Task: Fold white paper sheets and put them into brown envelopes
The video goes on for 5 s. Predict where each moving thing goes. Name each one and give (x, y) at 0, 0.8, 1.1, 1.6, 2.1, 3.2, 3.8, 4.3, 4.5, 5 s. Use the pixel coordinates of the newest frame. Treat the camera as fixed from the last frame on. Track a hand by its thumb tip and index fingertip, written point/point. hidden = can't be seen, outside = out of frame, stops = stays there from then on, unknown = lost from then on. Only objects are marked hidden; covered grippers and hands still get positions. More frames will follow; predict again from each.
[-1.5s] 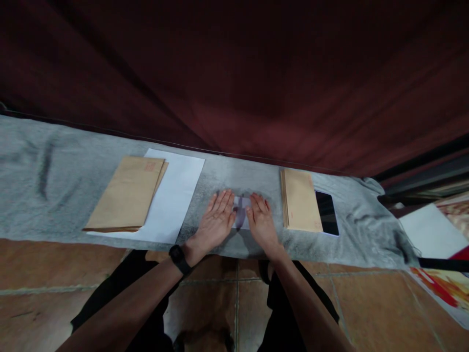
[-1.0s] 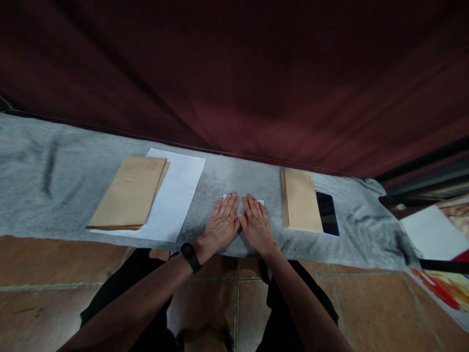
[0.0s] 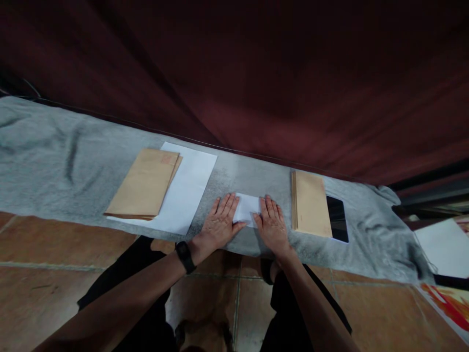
folded white paper sheet: (248, 210) (253, 209) (255, 210) (253, 211) (251, 211) (252, 212) (255, 199) (250, 210) stops
left hand: (244, 223)/(238, 199) (250, 217)/(252, 200) (250, 215)/(253, 199) (246, 215)/(250, 198) (243, 214)/(241, 196) (240, 210)/(238, 191) (232, 198)/(236, 201) (227, 218)/(238, 218) (229, 225)/(240, 222) (247, 220)/(247, 201)
right hand: (255, 216)/(262, 200) (256, 216)/(262, 200) (257, 216)/(263, 200) (251, 216)/(254, 201) (257, 217)/(263, 201) (272, 205)/(265, 202) (278, 206)/(275, 206) (254, 216)/(248, 207) (246, 221)/(246, 206) (250, 221)/(250, 204)

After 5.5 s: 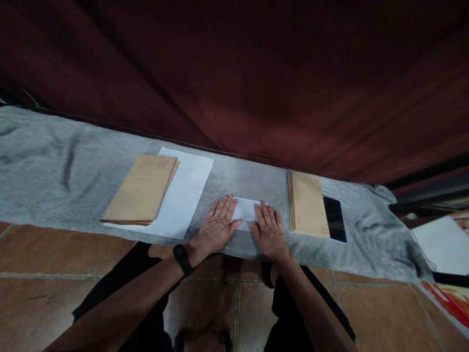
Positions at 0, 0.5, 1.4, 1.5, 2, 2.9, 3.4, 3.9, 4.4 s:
brown envelope: (141, 188) (141, 188) (140, 188) (141, 188) (146, 173) (234, 185) (250, 185) (237, 211) (238, 210)
right hand: (253, 224)/(257, 207) (261, 223)/(264, 206) (261, 222)/(264, 206) (261, 221)/(264, 206) (262, 217)/(265, 203) (249, 207)/(248, 205) (273, 201)/(272, 199) (263, 212)/(260, 210) (276, 205)/(274, 198)

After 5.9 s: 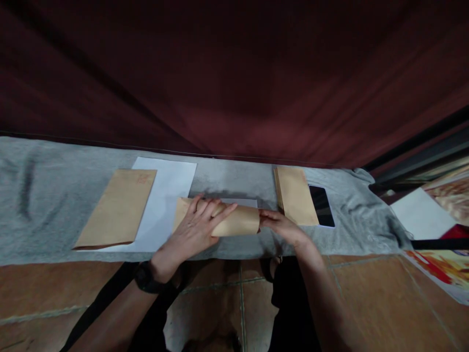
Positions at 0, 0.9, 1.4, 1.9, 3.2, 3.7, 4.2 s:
folded white paper sheet: (237, 204) (232, 217) (261, 194) (252, 208) (253, 209) hidden hidden
brown envelope: (218, 218) (188, 206) (190, 205) (191, 203) (218, 205) (235, 187) (228, 190)
left hand: (215, 232)/(234, 205) (189, 220)/(194, 186) (192, 220)/(198, 187) (196, 216)/(202, 184) (222, 221)/(230, 191) (218, 198)/(215, 200) (227, 204)/(225, 199)
right hand: (255, 219)/(251, 218) (247, 217)/(252, 212) (273, 202)/(273, 198) (263, 212)/(261, 213) (248, 204)/(246, 213) (260, 199)/(256, 205) (246, 209)/(244, 210)

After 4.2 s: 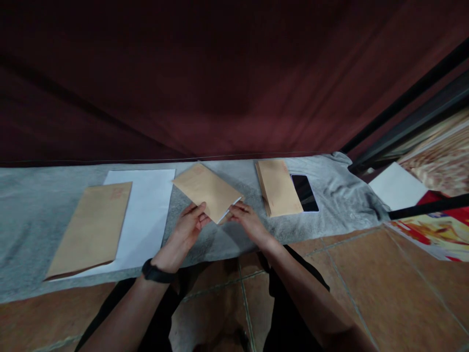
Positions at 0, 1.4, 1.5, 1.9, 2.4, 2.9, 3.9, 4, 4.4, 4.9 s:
brown envelope: (207, 192) (219, 195) (219, 196) (222, 200) stops
left hand: (209, 206)/(206, 202) (212, 208)/(211, 203) (213, 209)/(212, 202) (211, 212)/(208, 197) (222, 239)/(230, 220) (220, 230)/(226, 222) (220, 215)/(222, 199) (225, 203)/(227, 187) (232, 190)/(238, 180) (226, 223)/(236, 213)
right hand: (228, 208)/(227, 209) (234, 227)/(237, 232) (239, 224)/(239, 228) (232, 230)/(225, 216) (235, 230)/(225, 220) (236, 226)/(230, 225) (220, 244)/(227, 218) (220, 244)/(227, 218) (219, 242)/(229, 215) (228, 232)/(233, 211)

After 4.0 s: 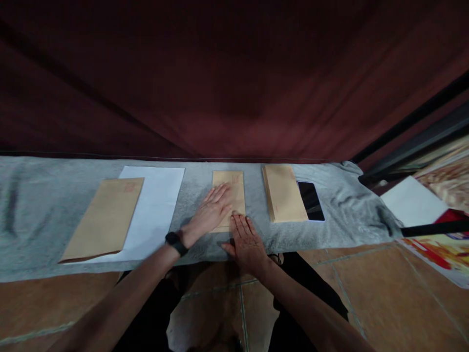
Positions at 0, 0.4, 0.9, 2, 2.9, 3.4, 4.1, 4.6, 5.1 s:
brown envelope: (228, 200) (227, 201) (229, 202) (228, 202) (228, 198) (241, 189) (225, 205) stops
left hand: (230, 204)/(233, 189) (238, 193)/(244, 183) (229, 225)/(240, 216) (220, 225)/(220, 207) (223, 221)/(213, 203) (231, 215)/(230, 212) (224, 231)/(214, 227) (214, 209)/(215, 212) (238, 197)/(242, 185)
right hand: (222, 245)/(231, 219) (221, 243)/(233, 217) (231, 233)/(237, 213) (226, 247)/(234, 223) (225, 236)/(239, 213) (250, 208)/(234, 206) (234, 228)/(231, 230) (236, 234)/(230, 225) (235, 234)/(242, 216)

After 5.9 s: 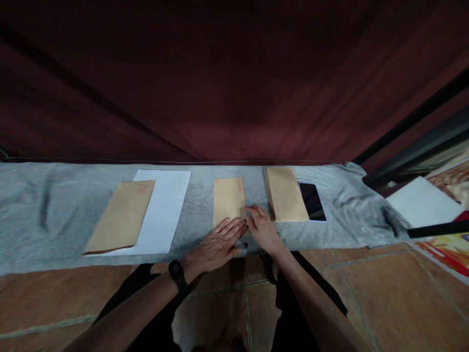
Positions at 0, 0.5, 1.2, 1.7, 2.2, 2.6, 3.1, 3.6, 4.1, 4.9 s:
brown envelope: (229, 207) (229, 206) (228, 207) (230, 207) (229, 207) (229, 207) (229, 206) (229, 205) (228, 203) (227, 193)
left hand: (240, 250)/(247, 229) (235, 265)/(236, 234) (222, 264)/(223, 235) (218, 253)/(223, 235) (244, 203)/(246, 191) (240, 229)/(245, 213) (235, 246)/(237, 226) (232, 235)/(237, 224) (233, 233)/(237, 220) (225, 218)/(225, 212)
right hand: (249, 217)/(243, 209) (226, 243)/(229, 220) (236, 237)/(241, 215) (229, 247)/(235, 223) (229, 245)/(240, 222) (242, 236)/(243, 219) (246, 229)/(246, 218) (245, 221)/(245, 220) (243, 223)/(245, 216) (237, 215)/(240, 214)

